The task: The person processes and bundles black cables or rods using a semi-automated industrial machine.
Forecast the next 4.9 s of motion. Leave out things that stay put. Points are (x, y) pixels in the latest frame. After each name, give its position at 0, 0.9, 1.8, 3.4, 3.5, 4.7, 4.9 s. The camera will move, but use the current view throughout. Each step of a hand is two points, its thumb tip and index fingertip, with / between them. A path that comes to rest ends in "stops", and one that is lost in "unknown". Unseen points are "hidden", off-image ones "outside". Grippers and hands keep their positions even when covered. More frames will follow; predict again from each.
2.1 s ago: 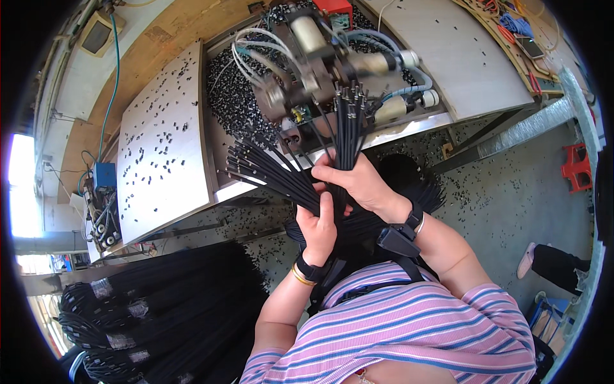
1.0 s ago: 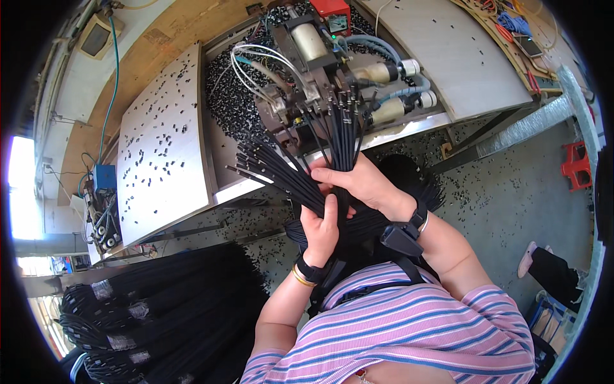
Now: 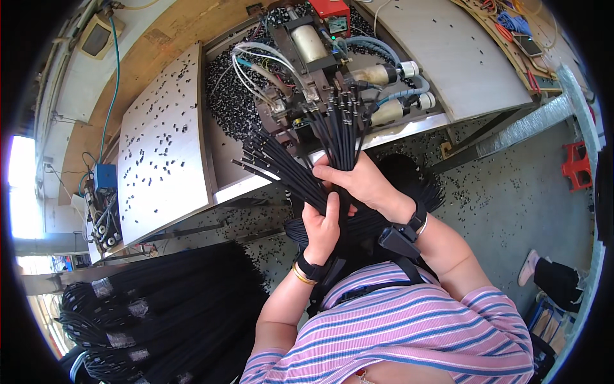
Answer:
bundle of black cords: (293, 176) (287, 175) (286, 174) (292, 179) (292, 182) (313, 189) (304, 192)
bundle of black cords: (342, 149) (336, 145) (336, 145) (362, 157) (369, 161) hidden hidden
left hand: (333, 194)/(333, 185) (325, 190)/(327, 182) (325, 189)/(325, 180) (326, 189)/(332, 185) (328, 191)/(335, 187) (343, 215)/(346, 211) (334, 212)/(336, 203)
right hand: (318, 170)/(318, 171) (314, 163)/(314, 168) (313, 163)/(314, 168) (339, 167)/(337, 167) (346, 169)/(343, 170) (329, 192)/(325, 187) (330, 189)/(325, 184)

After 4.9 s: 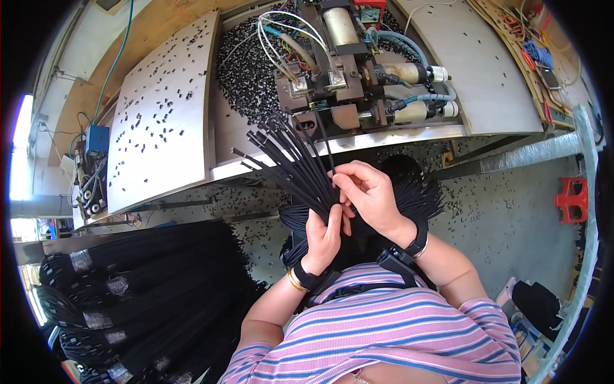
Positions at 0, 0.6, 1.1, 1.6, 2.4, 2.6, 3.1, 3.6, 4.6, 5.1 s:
left hand: (337, 205)/(340, 195) (327, 199)/(335, 194) (327, 196)/(331, 187) (331, 198)/(332, 191) (329, 190)/(331, 185) (329, 189)/(330, 184) (335, 193)/(339, 188) (330, 189)/(334, 181) (332, 196)/(339, 190) (333, 194)/(340, 189)
right hand: (338, 180)/(333, 174) (335, 168)/(327, 171) (330, 161)/(323, 167) (333, 168)/(328, 168) (332, 155)/(327, 161) (331, 155)/(326, 162) (334, 168)/(331, 170) (332, 157)/(330, 163) (334, 162)/(332, 166) (330, 168)/(325, 170)

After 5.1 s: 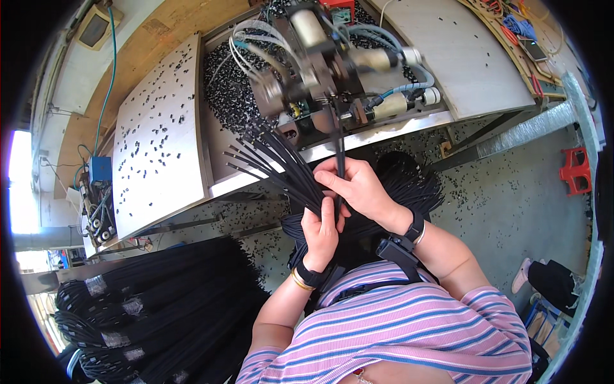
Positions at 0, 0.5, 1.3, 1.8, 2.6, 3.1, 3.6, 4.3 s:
left hand: (328, 199)/(335, 193) (328, 194)/(334, 187) (328, 191)/(336, 187) (323, 187)/(330, 183) (328, 194)/(337, 191) (319, 189)/(330, 188) (327, 194)/(337, 192) (322, 189)/(333, 188)
right hand: (320, 174)/(317, 177) (323, 165)/(321, 168) (324, 169)/(322, 170) (323, 157)/(321, 162) (328, 166)/(326, 168) (314, 159)/(314, 163) (326, 167)/(324, 171) (318, 157)/(316, 163)

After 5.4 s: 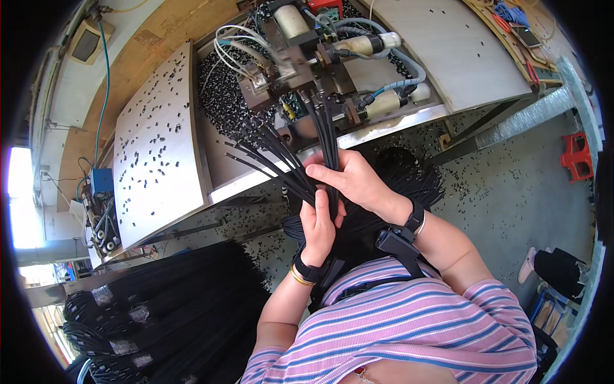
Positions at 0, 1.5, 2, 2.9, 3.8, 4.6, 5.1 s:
bundle of black cords: (309, 179) (314, 181) (310, 177) (315, 178) (319, 179) (321, 181) (316, 185)

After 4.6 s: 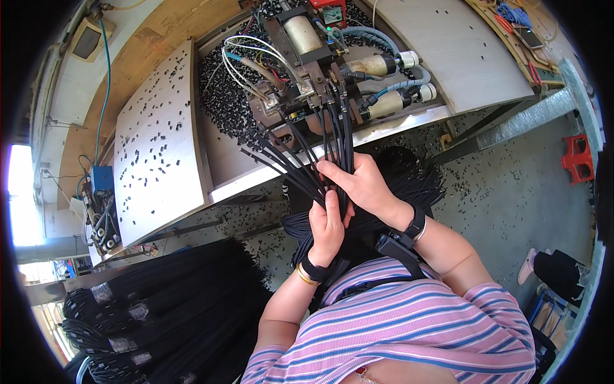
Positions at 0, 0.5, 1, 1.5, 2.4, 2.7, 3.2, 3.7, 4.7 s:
left hand: (327, 192)/(343, 194) (320, 198)/(337, 199) (318, 197)/(338, 198) (308, 190)/(329, 193) (325, 191)/(341, 195) (328, 193)/(347, 195) (317, 186)/(336, 190) (315, 183)/(330, 187) (322, 186)/(337, 187)
right hand: (322, 167)/(324, 173) (320, 172)/(323, 173) (320, 169)/(319, 169) (314, 155)/(313, 160) (317, 170)/(319, 171) (324, 167)/(324, 168) (315, 156)/(315, 161) (307, 156)/(309, 161) (313, 161)/(316, 169)

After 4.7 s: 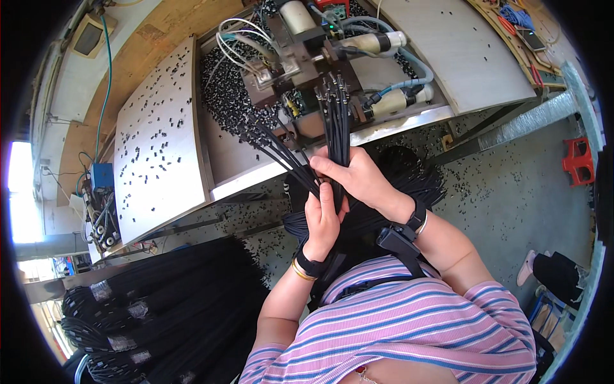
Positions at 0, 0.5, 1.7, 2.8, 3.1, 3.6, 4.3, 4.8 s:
bundle of black cords: (323, 173) (326, 173) (329, 174) (328, 169) (329, 165) (343, 170) stops
left hand: (324, 185)/(339, 186) (321, 185)/(336, 182) (324, 186)/(340, 183) (322, 184)/(335, 174) (323, 183)/(337, 174) (327, 190)/(345, 182) (322, 187)/(340, 187) (326, 200)/(336, 194)
right hand: (315, 159)/(318, 168) (316, 158)/(317, 166) (320, 161)/(318, 168) (313, 158)/(315, 167) (310, 160)/(313, 168) (325, 165)/(325, 169) (315, 174)/(317, 177) (317, 176)/(319, 180)

